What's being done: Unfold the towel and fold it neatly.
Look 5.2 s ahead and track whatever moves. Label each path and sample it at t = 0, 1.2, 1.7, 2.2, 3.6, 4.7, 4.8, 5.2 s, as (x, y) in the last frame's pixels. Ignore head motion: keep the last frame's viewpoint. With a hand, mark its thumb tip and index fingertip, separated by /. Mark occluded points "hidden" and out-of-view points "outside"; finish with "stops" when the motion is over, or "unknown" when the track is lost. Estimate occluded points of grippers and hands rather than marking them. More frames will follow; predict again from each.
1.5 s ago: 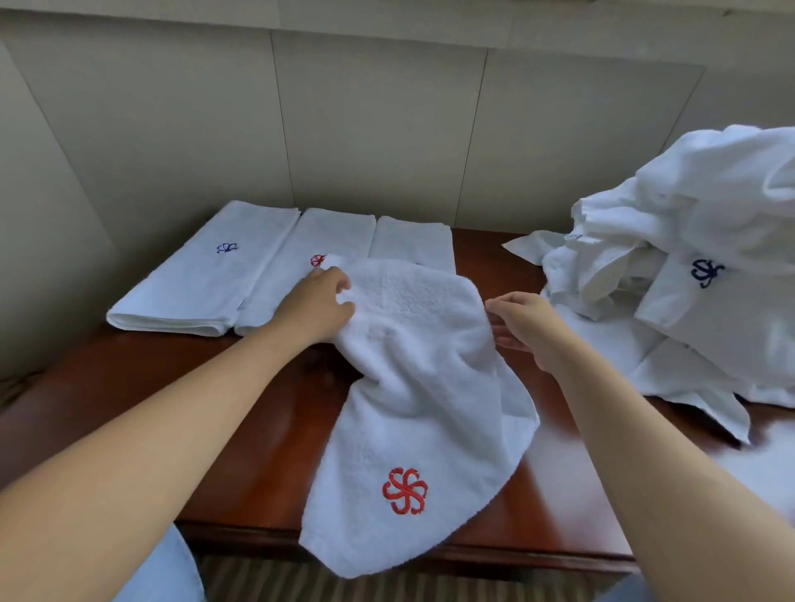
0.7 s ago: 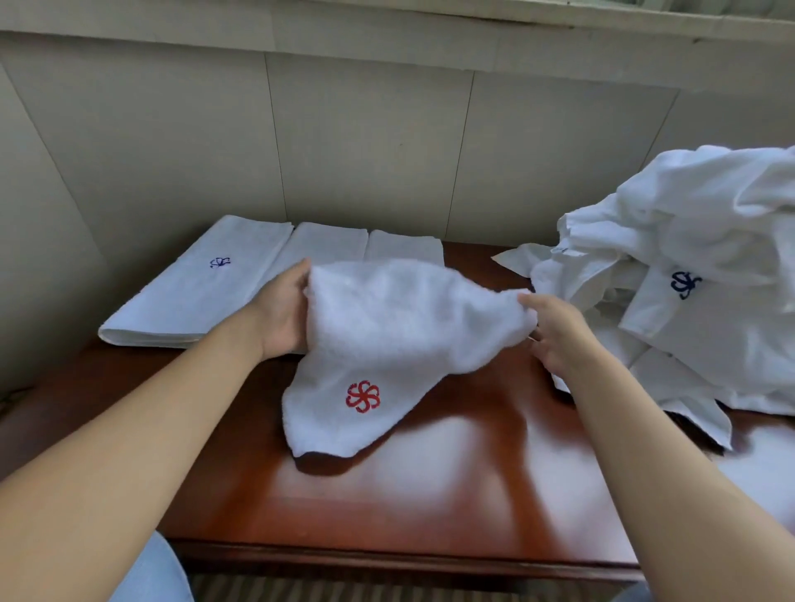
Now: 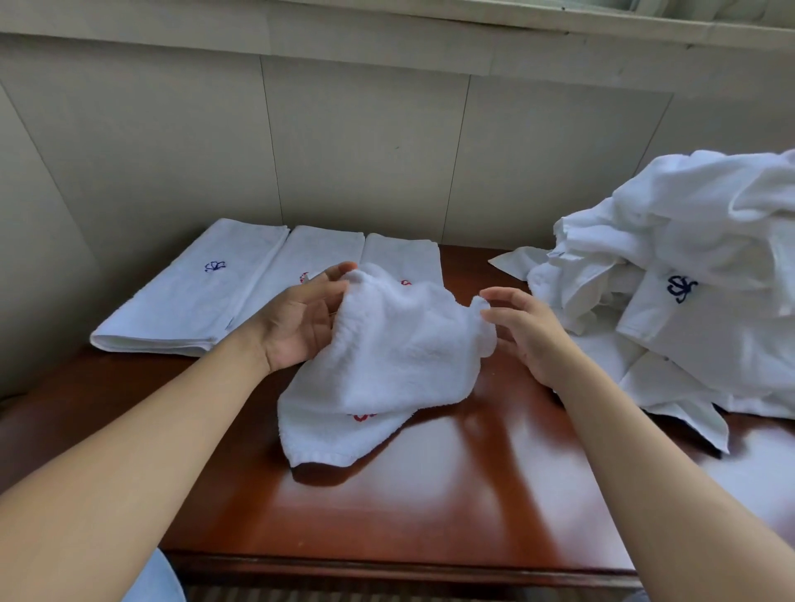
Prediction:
white towel with red flower emblem: (385, 360) (408, 357) (417, 357) (419, 361) (372, 307) (393, 234) (395, 234) (375, 314)
left hand: (351, 287)/(357, 269) (303, 323)/(280, 336) (298, 272)/(303, 279) (321, 280)/(322, 266) (170, 132)/(167, 110) outside outside (238, 172)/(202, 127)
right hand: (483, 318)/(479, 300) (517, 296)/(509, 287) (533, 298)/(530, 289) (507, 319)/(499, 310) (599, 179)/(593, 161) (789, 57)/outside outside (528, 208)/(551, 157)

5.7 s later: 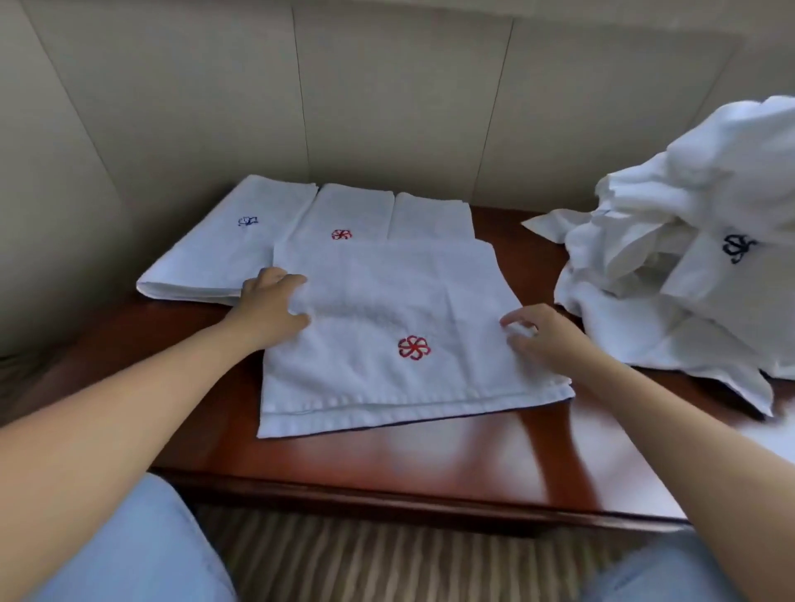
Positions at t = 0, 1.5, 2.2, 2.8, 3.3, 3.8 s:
white towel with red flower emblem: (400, 329) (405, 337) (404, 337) (406, 338) (402, 328) (425, 198)
left hand: (310, 313)/(301, 277) (280, 416)/(299, 401) (287, 394)/(260, 376) (278, 412)/(280, 402) (295, 380)/(296, 372) (193, 71)/(190, 58)
right hand: (510, 337)/(501, 326) (554, 382)/(559, 380) (550, 387)/(570, 392) (545, 382)/(553, 377) (560, 368)/(559, 366) (679, 99)/(658, 76)

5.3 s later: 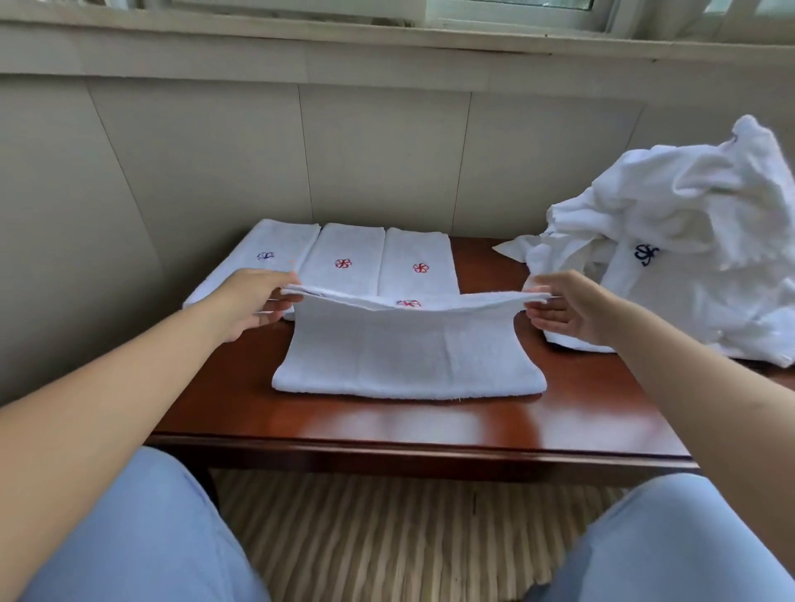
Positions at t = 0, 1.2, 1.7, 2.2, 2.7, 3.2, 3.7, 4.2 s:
white towel with red flower emblem: (410, 341) (409, 358) (407, 357) (413, 378) stops
left hand: (298, 277)/(298, 286) (301, 333)/(309, 324) (307, 330)/(315, 318) (289, 354)/(305, 347) (404, 338)/(399, 318) (403, 356)/(399, 331) (350, 355)/(334, 334) (452, 360)/(452, 342)
right hand: (528, 285)/(528, 294) (513, 339)/(519, 339) (512, 337)/(504, 321) (521, 348)/(511, 332) (425, 342)/(421, 326) (415, 355)/(417, 332) (491, 362)/(498, 341) (493, 365)/(497, 343)

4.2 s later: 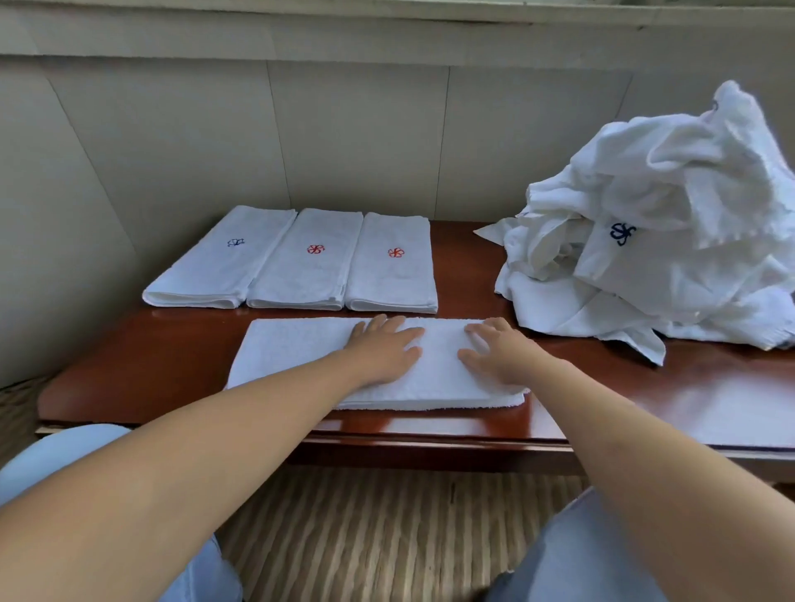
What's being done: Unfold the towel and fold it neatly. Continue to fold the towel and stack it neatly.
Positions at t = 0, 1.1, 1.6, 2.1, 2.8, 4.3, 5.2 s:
white towel with red flower emblem: (379, 361) (380, 348) (366, 277) (396, 217) (398, 211) (398, 267) (390, 250)
left hand: (417, 345)/(420, 327) (468, 286)/(458, 285) (371, 142)/(369, 145) (338, 43)/(342, 41) (364, 100)/(368, 96) (386, 236)/(385, 224) (385, 290)/(387, 274)
right hand: (460, 350)/(467, 328) (493, 357)/(490, 356) (498, 190)/(486, 194) (473, 60)/(479, 39) (441, 121)/(451, 100) (394, 234)/(403, 226) (400, 288)/(403, 271)

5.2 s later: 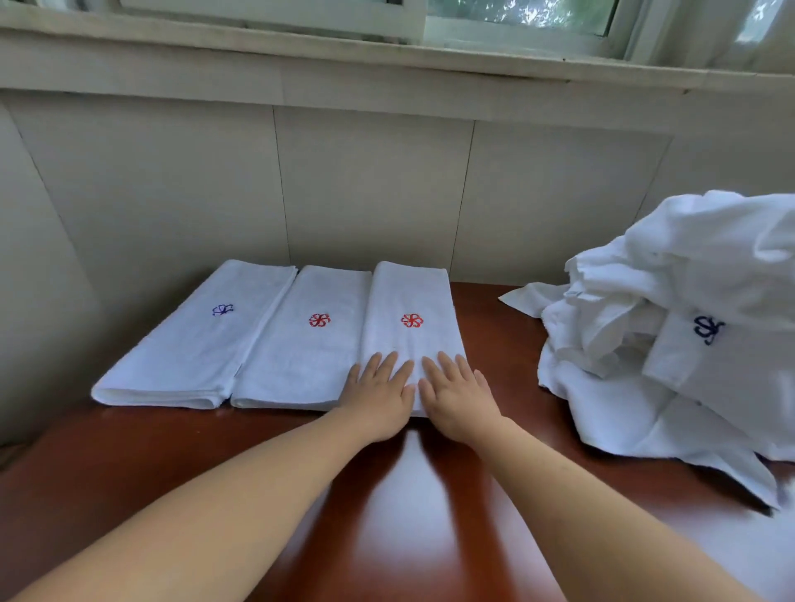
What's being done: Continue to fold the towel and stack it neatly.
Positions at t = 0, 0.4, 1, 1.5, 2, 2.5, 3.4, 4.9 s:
white towel with red flower emblem: (411, 329) (428, 298) stops
white towel with red flower emblem and tag: (739, 246) (739, 246) (739, 246) (681, 255) (669, 262) (663, 223) (406, 249) (424, 404)
left hand: (407, 383)/(407, 358) (426, 387)/(434, 361) (661, 306)/(636, 262) (775, 238)/(743, 210) (746, 223)/(743, 234) (692, 114)/(701, 119) (274, 109)/(296, 112) (294, 328)/(291, 313)
right hand: (426, 381)/(427, 356) (455, 393)/(461, 365) (695, 313)/(698, 264) outside outside outside (677, 89)/(665, 107) (454, 321)/(450, 325)

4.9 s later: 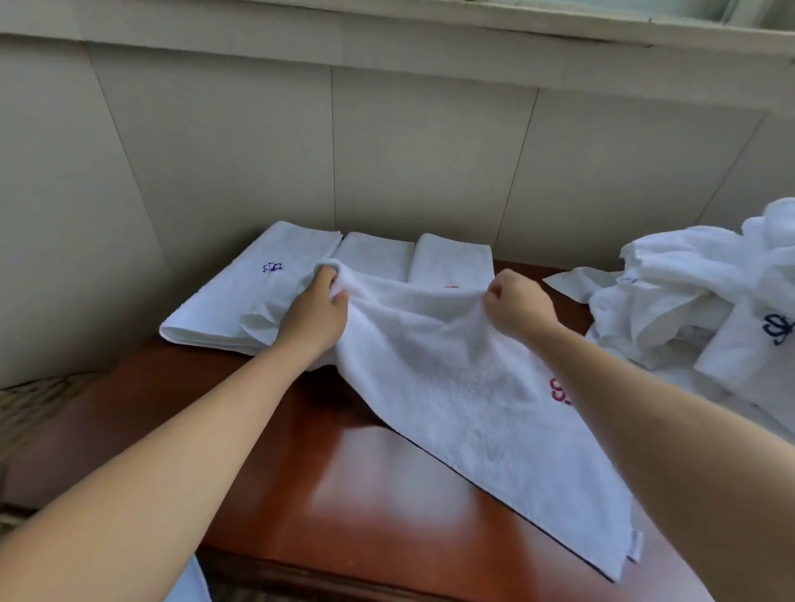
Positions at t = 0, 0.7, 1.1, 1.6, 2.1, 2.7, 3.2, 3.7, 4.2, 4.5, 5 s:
white towel with red flower emblem and tag: (453, 379) (437, 419) (416, 412) (409, 408) (422, 370) (444, 405) (450, 412) (454, 412) (457, 411) (466, 382) (502, 279)
left hand: (341, 288)/(338, 274) (340, 333)/(332, 309) (335, 380)/(327, 364) (331, 377)/(332, 366) (287, 275)/(289, 255) (330, 286)/(344, 267) (346, 329)/(348, 305) (341, 319)/(349, 310) (326, 320)/(330, 307) (290, 252)/(301, 232) (244, 71)/(241, 42)
right hand: (497, 295)/(493, 299) (507, 351)/(502, 353) (435, 369)/(441, 365) (420, 380)/(440, 393) (522, 267)/(526, 276) (553, 311)/(567, 284) (555, 365)/(565, 371) (574, 362)/(572, 354) (596, 351)/(586, 342) (691, 283)/(679, 264) outside

